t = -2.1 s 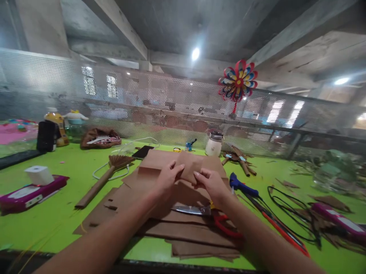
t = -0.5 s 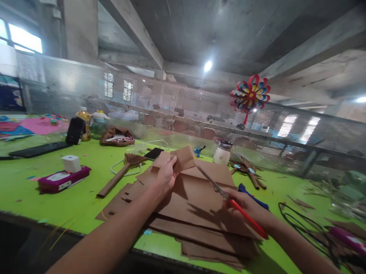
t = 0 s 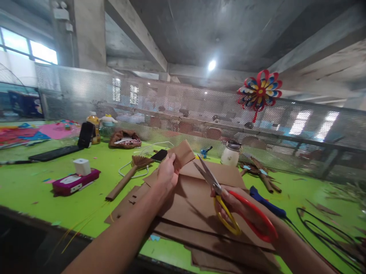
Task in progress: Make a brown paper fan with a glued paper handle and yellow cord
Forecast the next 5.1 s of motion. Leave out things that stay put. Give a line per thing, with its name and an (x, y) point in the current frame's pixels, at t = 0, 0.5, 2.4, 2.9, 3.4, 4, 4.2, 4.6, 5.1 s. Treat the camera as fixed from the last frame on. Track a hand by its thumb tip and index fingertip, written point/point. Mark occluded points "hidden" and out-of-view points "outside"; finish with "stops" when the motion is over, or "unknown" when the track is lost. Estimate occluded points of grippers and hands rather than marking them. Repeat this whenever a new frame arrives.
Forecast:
red and yellow scissors: (229, 202) (230, 200) (235, 202) (239, 201) (240, 198) (242, 193) (239, 196) (231, 206) (246, 214)
small brown paper square: (182, 155) (186, 156) (203, 169) (203, 170) (203, 170) (196, 166) (191, 161) (193, 172) (197, 181)
left hand: (176, 154)/(177, 150) (180, 155)/(180, 150) (198, 168)/(201, 166) (199, 170)/(201, 167) (197, 170)/(200, 166) (190, 165)/(192, 163) (186, 161)/(187, 158) (189, 170)/(188, 168) unknown
right hand: (221, 193)/(216, 201) (225, 191)/(215, 197) (232, 183)/(216, 194) (230, 182)/(216, 193) (234, 182)/(219, 190) (240, 193)/(239, 187) (236, 195)/(235, 187) (228, 205)/(224, 195) (231, 193)/(229, 195)

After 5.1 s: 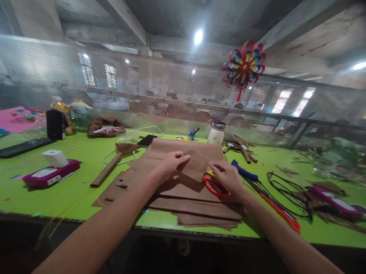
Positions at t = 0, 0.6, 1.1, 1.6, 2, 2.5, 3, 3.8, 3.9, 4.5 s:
small brown paper square: (181, 162) (186, 172) (191, 177) (194, 172) (179, 168) (190, 172) (193, 171) (198, 170) (198, 173) (200, 175)
small brown paper square: hidden (200, 163) (209, 159) (209, 157) (207, 158) (212, 164) (214, 155) (218, 178) stops
right hand: (211, 168)/(210, 170) (207, 160)/(212, 166) (216, 155)/(220, 156) (217, 153)/(220, 152) (215, 153)/(216, 157) (217, 154)/(223, 158) (222, 154)/(218, 152) (206, 162)/(203, 162) (206, 164)/(202, 160) (207, 164)/(205, 161)

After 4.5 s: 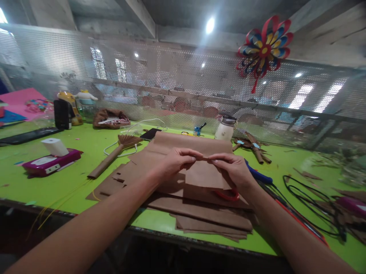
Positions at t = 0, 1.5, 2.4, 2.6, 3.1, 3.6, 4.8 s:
small brown paper square: (204, 174) (203, 180) (205, 185) (207, 184) (207, 182) (210, 176) (192, 181)
small brown paper square: (227, 181) (222, 178) (222, 185) (223, 185) (226, 179) (230, 177) (222, 204)
left hand: (197, 160)/(202, 158) (203, 167)/(199, 172) (204, 169)/(201, 175) (202, 169)/(199, 175) (201, 169)/(195, 173) (200, 168)/(195, 171) unknown
right hand: (212, 162)/(210, 158) (217, 162)/(209, 163) (207, 167)/(209, 173) (208, 166)/(210, 172) (213, 162)/(216, 167) (215, 159)/(217, 164) (206, 178)/(208, 187)

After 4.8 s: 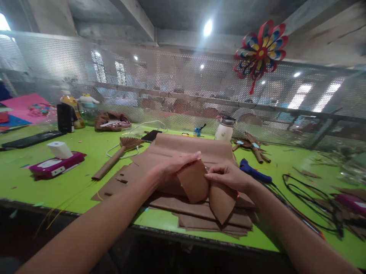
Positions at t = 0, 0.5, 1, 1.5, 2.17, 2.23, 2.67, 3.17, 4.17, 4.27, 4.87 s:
small brown paper square: (193, 180) (195, 167) (203, 169) (203, 174) (200, 177) (200, 177) (201, 179) (203, 180) (205, 177) (205, 177) (208, 174)
small brown paper square: (222, 202) (217, 170) (220, 177) (222, 180) (219, 181) (219, 181) (220, 180) (222, 184) (223, 182) stops
right hand: (206, 178)/(209, 186) (215, 159)/(211, 158) (212, 159)/(207, 161) (209, 164)/(209, 162) (209, 168)/(208, 168) (209, 168)/(207, 168) (213, 169)/(207, 164) (206, 167)/(206, 170) (211, 162)/(211, 169) (211, 163)/(211, 169) (214, 161)/(214, 167)

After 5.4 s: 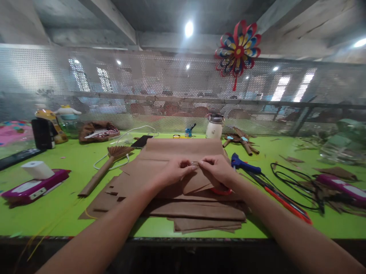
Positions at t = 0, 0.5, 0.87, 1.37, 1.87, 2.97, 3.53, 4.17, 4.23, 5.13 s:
small brown paper square: (197, 180) (193, 182) (195, 179) (198, 183) (190, 186) (184, 166) (182, 164) (181, 162) (182, 163) (189, 167)
small brown paper square: (211, 182) (210, 186) (212, 186) (218, 180) (214, 200) (195, 191) (192, 221) (190, 214) (190, 215) (197, 210)
left hand: (197, 168)/(193, 173) (189, 158)/(192, 169) (188, 158)/(188, 171) (192, 172)/(190, 173) (193, 168)/(195, 173) (180, 152)/(183, 152) unknown
right hand: (199, 163)/(202, 171) (197, 165)/(199, 174) (199, 163)/(203, 172) (203, 171)/(195, 164) (197, 177)/(201, 184) (199, 175)/(194, 168) (215, 233)/(204, 235) (195, 213)/(202, 221) (197, 211)/(204, 218) (197, 158)/(198, 160)

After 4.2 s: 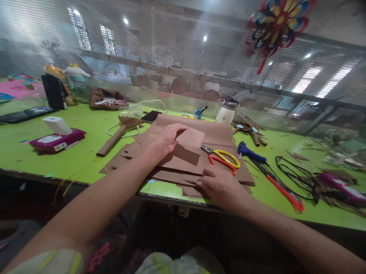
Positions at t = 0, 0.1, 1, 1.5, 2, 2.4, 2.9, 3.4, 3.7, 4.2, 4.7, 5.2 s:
small brown paper square: (192, 139) (192, 140) (200, 144) (202, 155) (206, 152) (202, 154) (202, 156) (201, 155) (203, 154) (202, 153) (205, 154) (205, 155)
small brown paper square: (196, 183) (195, 184) (203, 181) stops
left hand: (187, 127)/(186, 128) (188, 128)/(186, 129) (199, 132)/(195, 136) (204, 146)/(203, 147) (202, 144)/(203, 144) (204, 145)/(199, 154) (203, 147)/(201, 154) (202, 146)/(203, 151) (207, 144)/(206, 153) (205, 144)/(204, 149) (206, 147)/(203, 154) (205, 147)/(204, 153)
right hand: (200, 183)/(205, 190) (203, 182)/(207, 189) (209, 136)/(208, 139) (208, 147)/(207, 145) (211, 147)/(209, 144) (208, 147)/(206, 145) (207, 148)/(205, 146) (207, 148)/(205, 148) (209, 146)/(206, 148) (207, 146)/(203, 146) (208, 145)/(205, 149) (210, 144)/(210, 149)

